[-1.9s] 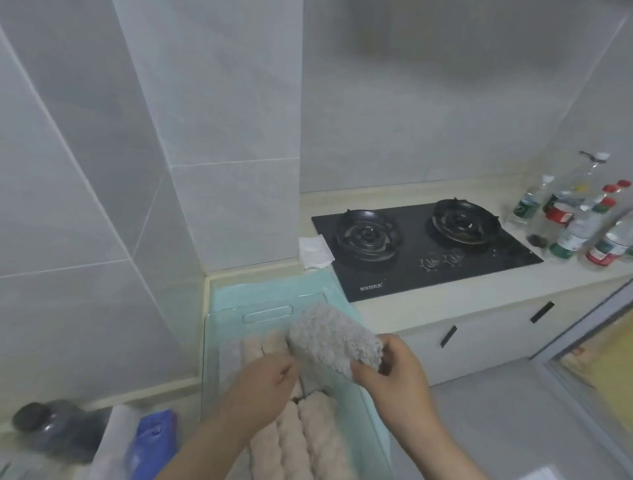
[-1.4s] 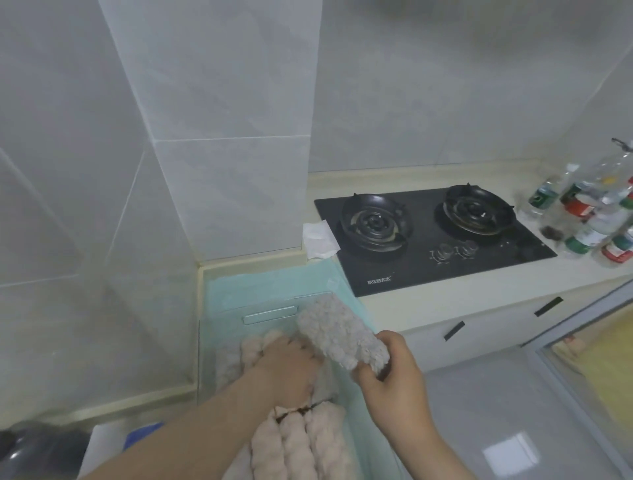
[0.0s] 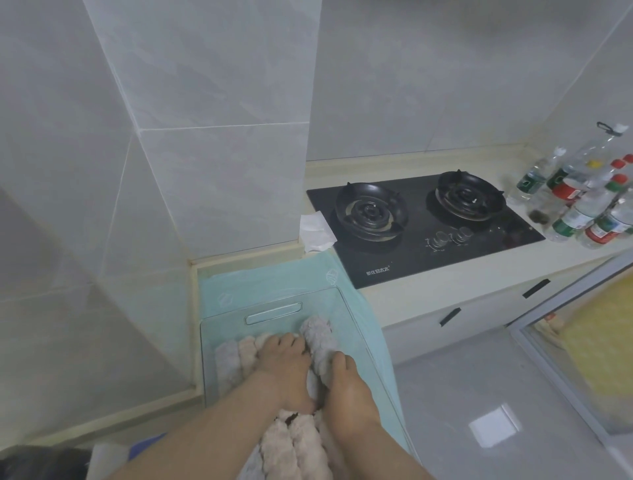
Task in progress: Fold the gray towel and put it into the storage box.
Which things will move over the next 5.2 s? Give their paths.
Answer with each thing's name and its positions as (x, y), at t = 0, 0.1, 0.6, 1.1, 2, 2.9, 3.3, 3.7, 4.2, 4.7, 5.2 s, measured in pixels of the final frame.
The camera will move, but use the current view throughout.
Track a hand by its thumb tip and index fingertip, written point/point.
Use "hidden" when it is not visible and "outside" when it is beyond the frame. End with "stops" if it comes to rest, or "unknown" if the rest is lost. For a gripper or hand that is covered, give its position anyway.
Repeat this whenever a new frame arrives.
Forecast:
gray textured towel: (320, 344) (319, 345) (318, 342) (319, 342) (330, 358) (330, 358) hidden hidden hidden hidden hidden
left hand: (323, 401)/(310, 365) (319, 396)/(308, 368) (293, 371)/(291, 348) (315, 387)/(289, 327) (285, 311)/(287, 322) outside unknown
right hand: (335, 387)/(330, 366) (330, 381)/(328, 364) (312, 366)/(314, 359) (324, 362)/(320, 352) (343, 328)/(330, 321) (421, 360)/(410, 366) unknown

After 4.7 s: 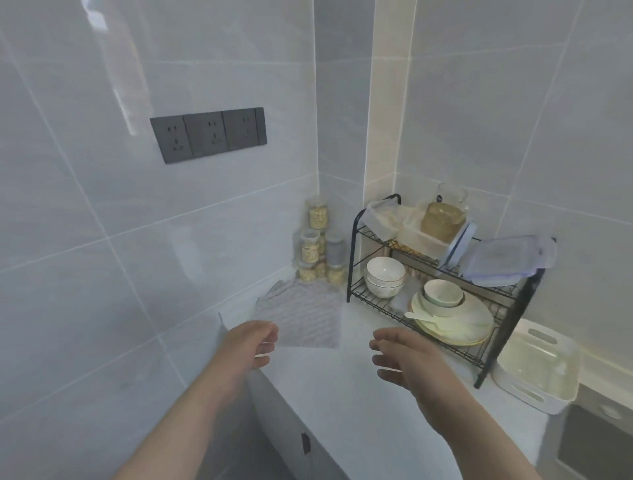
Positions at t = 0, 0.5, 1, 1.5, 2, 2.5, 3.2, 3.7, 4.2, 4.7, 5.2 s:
gray textured towel: (300, 313) (300, 313) (295, 309) (300, 316) (298, 321) (308, 353) (331, 357) (329, 348) (308, 355) (307, 358) (312, 359)
left hand: (270, 325)/(278, 328) (277, 281)/(277, 288) (270, 334)/(273, 329) (275, 330)/(284, 323) (276, 338)/(273, 338) (281, 329)/(281, 334) (313, 301)/(314, 303) (307, 295)/(306, 294) (273, 316)/(273, 317) (260, 341)/(258, 337) (262, 334)/(265, 337)
right hand: (381, 344)/(373, 337) (336, 302)/(332, 299) (311, 326)/(309, 321) (314, 346)/(311, 339) (314, 348)/(315, 343) (335, 373)/(333, 367) (373, 334)/(376, 337) (375, 331)/(371, 327) (338, 377)/(336, 380) (332, 406)/(330, 401) (325, 394)/(325, 389)

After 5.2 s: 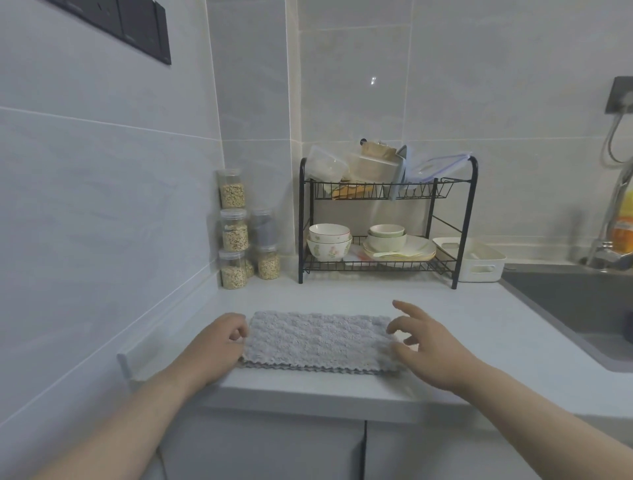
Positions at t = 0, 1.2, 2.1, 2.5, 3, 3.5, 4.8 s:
gray textured towel: (320, 341) (331, 342) (400, 344) (374, 349) (364, 354) (369, 344) (389, 318)
left hand: (234, 345)/(245, 342) (293, 339)/(287, 316) (362, 353)/(355, 323) (324, 336)/(328, 348) (317, 342)/(329, 349) (343, 331)/(351, 314) (378, 312)/(380, 306)
right hand: (390, 340)/(384, 337) (388, 328)/(395, 326) (455, 298)/(447, 277) (375, 303)/(376, 306) (339, 321)/(345, 319) (392, 325)/(391, 311) (407, 318)/(411, 324)

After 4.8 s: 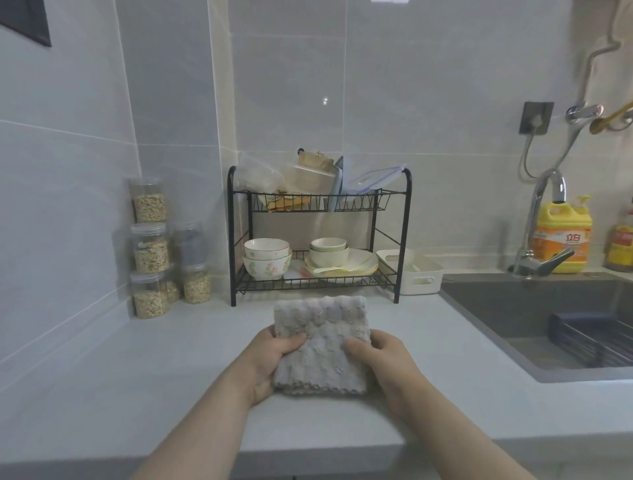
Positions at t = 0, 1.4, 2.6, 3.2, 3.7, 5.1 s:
gray textured towel: (321, 344) (328, 351) (332, 340) (333, 333) (411, 209) hidden
left hand: (309, 338)/(313, 331) (291, 322)/(301, 333) (305, 334)/(308, 334) (305, 337)/(307, 330) (371, 205)/(382, 205) unknown
right hand: (338, 344)/(345, 349) (366, 337)/(357, 338) (360, 339)/(364, 330) (359, 324)/(366, 338) (446, 212)/(450, 209) unknown

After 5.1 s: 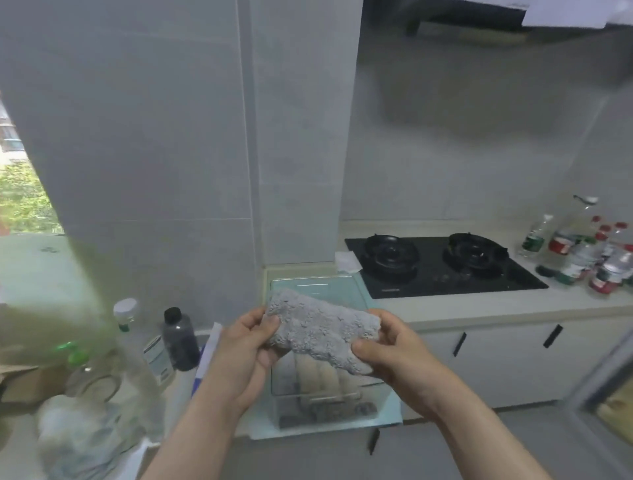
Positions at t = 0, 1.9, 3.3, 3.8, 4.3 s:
gray textured towel: (321, 332) (327, 275) (330, 291) (329, 294) (330, 303)
left hand: (275, 320)/(284, 311) (339, 364)/(331, 366) (315, 364)/(326, 338) (315, 366)/(317, 337) (318, 371)/(318, 338)
right hand: (348, 352)/(347, 321) (353, 355)/(351, 339) (352, 358)/(354, 355) (348, 359)/(359, 352) (354, 365)/(364, 354)

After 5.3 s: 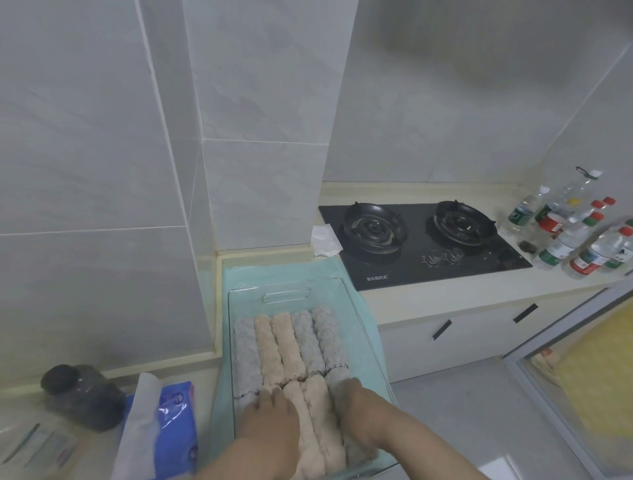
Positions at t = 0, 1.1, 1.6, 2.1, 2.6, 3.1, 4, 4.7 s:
gray textured towel: (340, 394) (392, 378) (392, 378) (392, 378) (413, 434) (421, 399) (416, 403) (430, 393)
left hand: (291, 440)/(287, 388) (301, 427)/(289, 381) (291, 368)/(283, 342) (278, 381)/(272, 364) (280, 410)/(275, 405) (299, 412)/(281, 400) (297, 428)/(265, 407) (306, 400)/(278, 384)
right hand: (347, 412)/(340, 387) (320, 409)/(311, 393) (308, 371)/(312, 339) (319, 369)/(313, 367) (335, 387)/(319, 383) (325, 410)/(321, 390) (328, 408)/(323, 402) (334, 411)/(322, 388)

